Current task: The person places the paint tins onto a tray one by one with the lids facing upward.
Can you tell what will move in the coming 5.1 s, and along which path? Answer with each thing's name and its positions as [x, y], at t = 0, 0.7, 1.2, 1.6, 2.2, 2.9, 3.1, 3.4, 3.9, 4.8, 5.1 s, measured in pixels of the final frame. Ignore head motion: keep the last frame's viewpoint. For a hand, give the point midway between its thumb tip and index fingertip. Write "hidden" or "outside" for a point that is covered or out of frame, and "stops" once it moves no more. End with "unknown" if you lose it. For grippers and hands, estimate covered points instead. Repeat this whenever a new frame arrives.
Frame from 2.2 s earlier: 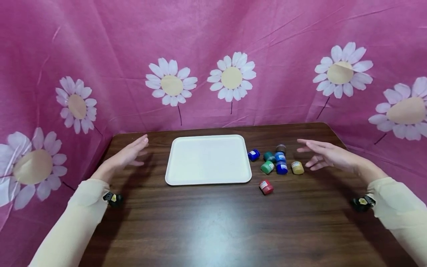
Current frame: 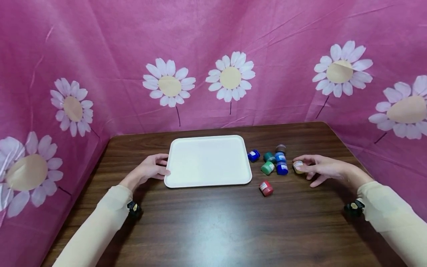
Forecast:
yellow paint tin: [298, 168] [299, 167] [298, 166] [297, 166] [291, 155] [268, 145] [257, 144] [238, 140] [212, 129] [182, 127] [180, 130]
right hand: [302, 165] [302, 166] [302, 165] [301, 164] [295, 155] [272, 146] [260, 144] [241, 140] [213, 130] [184, 126] [180, 130]

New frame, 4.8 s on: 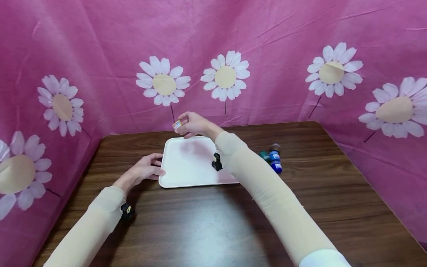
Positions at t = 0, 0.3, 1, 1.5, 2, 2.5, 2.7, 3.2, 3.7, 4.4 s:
yellow paint tin: [177, 126] [175, 129] [176, 136] [177, 138] [175, 140] [174, 141] stops
right hand: [179, 125] [175, 129] [175, 134] [175, 137] [174, 140] [172, 140] [173, 141] [174, 141] stops

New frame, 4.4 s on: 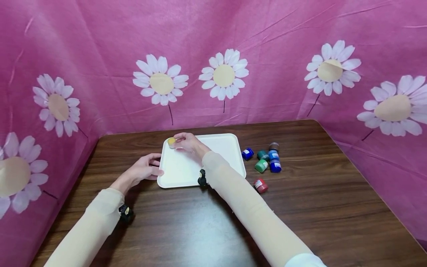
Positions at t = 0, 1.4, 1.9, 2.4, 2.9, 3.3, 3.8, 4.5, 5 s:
right hand: [175, 143] [229, 154] [263, 178] [268, 188] [266, 188] stops

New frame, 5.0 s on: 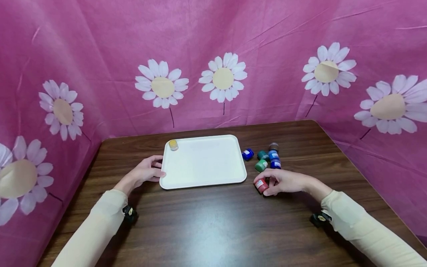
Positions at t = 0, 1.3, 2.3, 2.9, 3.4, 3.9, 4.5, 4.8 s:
red paint tin: [262, 186] [255, 181] [240, 171] [224, 156] [209, 151] [201, 149] [196, 144] [190, 142]
right hand: [265, 190] [258, 185] [243, 176] [226, 160] [211, 155] [202, 153] [195, 146] [192, 142]

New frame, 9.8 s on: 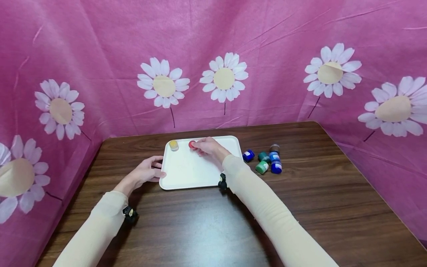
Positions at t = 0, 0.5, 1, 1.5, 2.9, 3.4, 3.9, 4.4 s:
right hand: [194, 147] [196, 146] [198, 144] [215, 140] [263, 170] [259, 175] stops

